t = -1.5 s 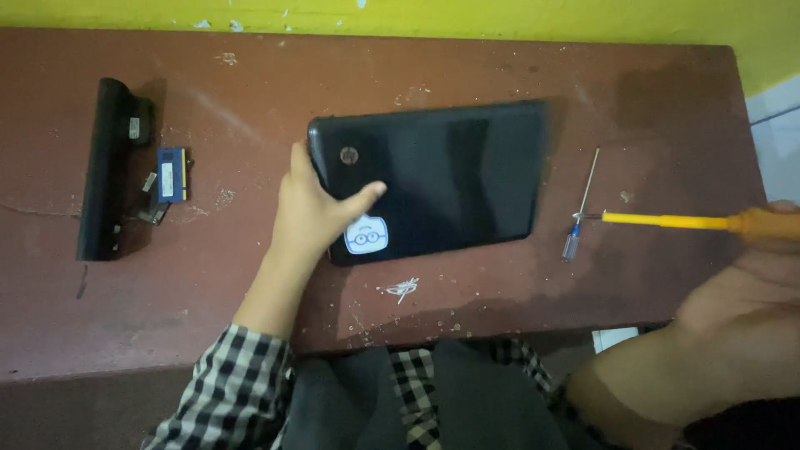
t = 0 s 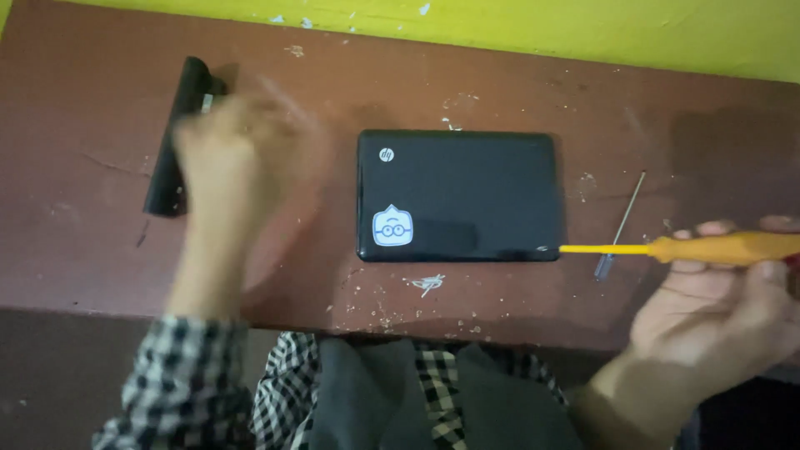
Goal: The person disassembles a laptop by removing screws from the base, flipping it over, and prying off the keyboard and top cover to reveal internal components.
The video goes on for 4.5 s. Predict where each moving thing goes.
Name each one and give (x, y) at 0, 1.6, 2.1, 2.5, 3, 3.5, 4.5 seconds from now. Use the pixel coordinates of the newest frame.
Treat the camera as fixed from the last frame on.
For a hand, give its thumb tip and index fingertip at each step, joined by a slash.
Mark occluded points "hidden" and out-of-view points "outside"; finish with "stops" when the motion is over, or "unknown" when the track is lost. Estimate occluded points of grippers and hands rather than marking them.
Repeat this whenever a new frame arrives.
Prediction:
black HP laptop: (458, 196) (472, 177) (523, 271) (536, 265) stops
yellow screwdriver with red cap: (675, 249) (574, 200) (592, 330) (538, 329) (524, 318) (507, 322) (516, 304)
left hand: (274, 150)/(295, 141) (423, 191)/(344, 143) (418, 263)/(437, 256) (426, 258)/(424, 264) (433, 252)/(425, 257) stops
right hand: (766, 263)/(769, 236) (625, 199)/(645, 178) (655, 378)/(668, 347) (582, 392)/(603, 360) (556, 360)/(603, 356) (535, 382)/(556, 384) (539, 338)/(579, 359)

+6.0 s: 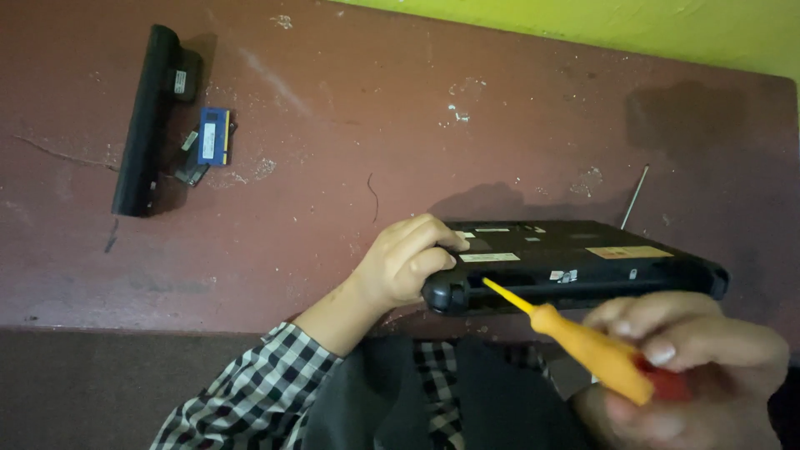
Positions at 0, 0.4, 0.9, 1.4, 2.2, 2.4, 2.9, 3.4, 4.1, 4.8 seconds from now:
black HP laptop: (565, 264) (565, 266) (565, 268) (565, 266) (567, 267) (565, 264) (465, 192) (459, 206) (469, 210) (469, 210)
yellow screwdriver with red cap: (565, 333) (562, 335) (562, 334) (559, 344) (582, 339) (643, 353) (753, 299) (673, 281) (622, 286) (669, 270)
left hand: (456, 258)/(447, 261) (455, 261)/(447, 263) (457, 264)/(448, 266) (457, 261)/(449, 264) (459, 263)/(448, 264) (455, 260)/(446, 262) (423, 178)/(371, 135) (417, 179)/(363, 188) (500, 292)/(504, 279) (190, 133)/(183, 124)
right hand: (612, 410)/(669, 372) (607, 398)/(633, 411) (641, 411)/(649, 409) (587, 402)/(617, 412) (670, 413)/(661, 407) (749, 393)/(745, 363) outside (757, 304)/(783, 304) (703, 312)/(733, 302) (743, 296)/(772, 293)

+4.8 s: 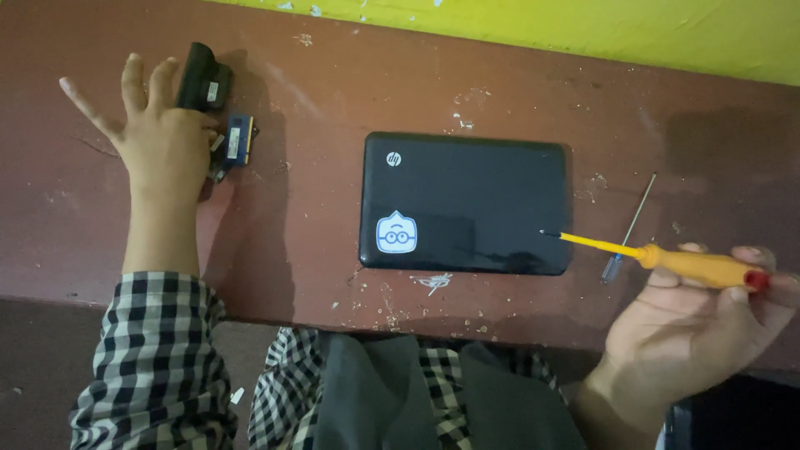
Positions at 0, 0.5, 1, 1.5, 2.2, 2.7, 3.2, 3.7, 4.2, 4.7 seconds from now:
black HP laptop: (465, 202) (465, 202) (462, 204) (459, 206) (459, 200) (459, 188) (461, 165) (473, 157) (462, 155) (462, 155)
yellow screwdriver with red cap: (660, 259) (742, 287) (574, 275) (538, 245) (566, 186) (538, 112) (615, 150) (680, 182) (632, 216) (626, 209)
left hand: (220, 133)/(215, 125) (333, 216)/(316, 150) (402, 274)/(368, 184) (399, 279)/(355, 179) (396, 274)/(364, 193) (396, 253)/(374, 181) (395, 256)/(374, 178) (408, 248)/(397, 159) (490, 191)/(466, 153) (504, 212)/(475, 143)
right hand: (733, 282)/(763, 280) outside (466, 274)/(452, 220) (472, 267)/(439, 251) (487, 233)/(486, 215) (521, 132)/(511, 115) (638, 41)/(638, 22) (613, 185)/(634, 185) (567, 251)/(555, 244) (567, 250)/(556, 235)

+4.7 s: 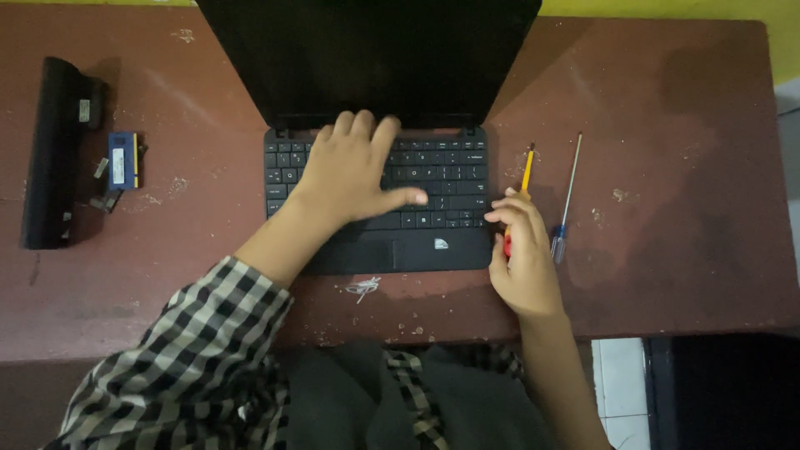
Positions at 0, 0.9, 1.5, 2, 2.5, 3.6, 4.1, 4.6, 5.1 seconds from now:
yellow screwdriver with red cap: (522, 196) (489, 192) (489, 192) (489, 192) (489, 192) (489, 192) (489, 192) (489, 192) (482, 195)
laptop keyboard: (390, 184) (389, 177) (399, 173) (393, 170) (386, 168) hidden (658, 178) (659, 160) (659, 160)
left hand: (429, 201)/(390, 129) (438, 184)/(408, 114) (336, 256)/(356, 173) (282, 199)/(289, 188) (269, 190)/(277, 183) (291, 203)/(257, 141) (297, 192)/(255, 130) (253, 90)/(267, 77) (253, 94)/(275, 102)
right hand: (501, 233)/(485, 220) (467, 233)/(479, 200) (476, 201)/(489, 176) (461, 212)/(495, 187) (472, 205)/(487, 193) unknown

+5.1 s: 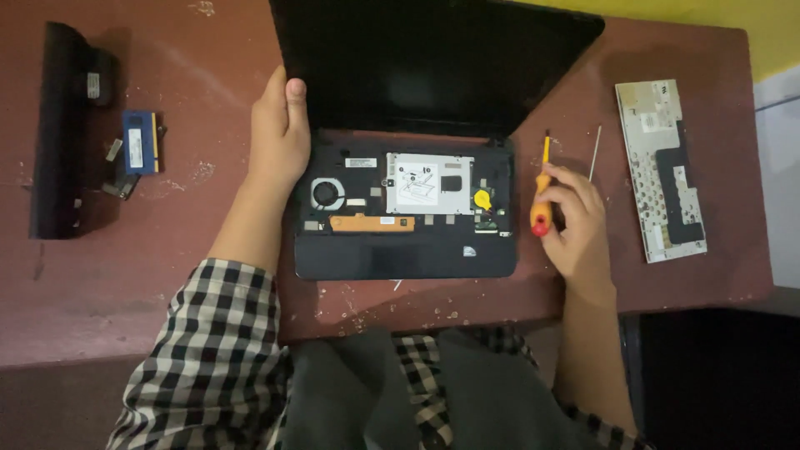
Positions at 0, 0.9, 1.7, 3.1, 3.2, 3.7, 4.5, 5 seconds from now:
yellow screwdriver with red cap: (542, 188) (498, 102) (479, 96) (476, 107) (486, 117) (481, 125) (513, 159) (530, 165)
black laptop battery: (62, 130) (62, 130) (62, 130) (62, 130) (62, 130) (62, 130) (62, 115) (20, 97)
left hand: (296, 81)/(309, 89) (291, 79)/(308, 66) (292, 77)/(309, 74) (292, 76)/(307, 64) (292, 76)/(308, 67) (293, 76)/(306, 46) (67, 137)/(43, 93) (31, 146)/(24, 118)
right hand: (548, 212)/(542, 202) (548, 137)/(599, 121) (538, 142)/(591, 127) (572, 156)/(578, 139) (586, 155)/(589, 133) (585, 148)/(589, 126) (590, 152)/(592, 121) (598, 150)/(603, 120)

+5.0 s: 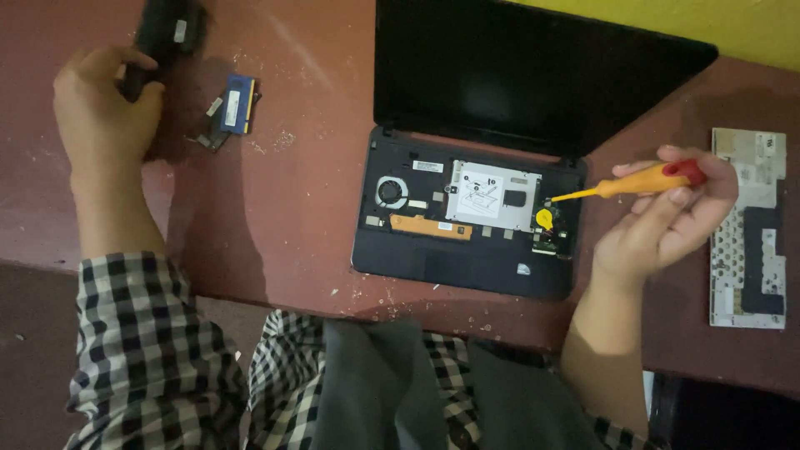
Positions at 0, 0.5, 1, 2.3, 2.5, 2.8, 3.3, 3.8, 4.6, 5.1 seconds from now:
yellow screwdriver with red cap: (618, 188) (615, 187) (617, 189) (616, 189) (616, 186) (608, 186) (608, 198) (600, 198) (602, 193) (602, 186)
black laptop battery: (150, 48) (142, 68) stops
blue RAM module: (238, 104) (231, 97) (210, 77) (185, 83) (202, 82) (202, 93) stops
left hand: (150, 92)/(150, 67) (245, 119)/(244, 105) (214, 94)/(219, 95) (188, 104)/(187, 103) (199, 105)/(201, 98) (292, 115)/(280, 95) (420, 166)/(371, 78) (411, 156)/(368, 77) (406, 147)/(370, 72) (404, 145)/(369, 71)
right hand: (686, 189)/(698, 159) (689, 194)/(694, 160) (686, 192)/(695, 162) (685, 193)/(700, 163) (680, 192)/(697, 162) (655, 180)/(665, 159) (649, 193)/(651, 175) (625, 181)/(641, 179) (621, 183)/(630, 174) (635, 181)/(647, 151)

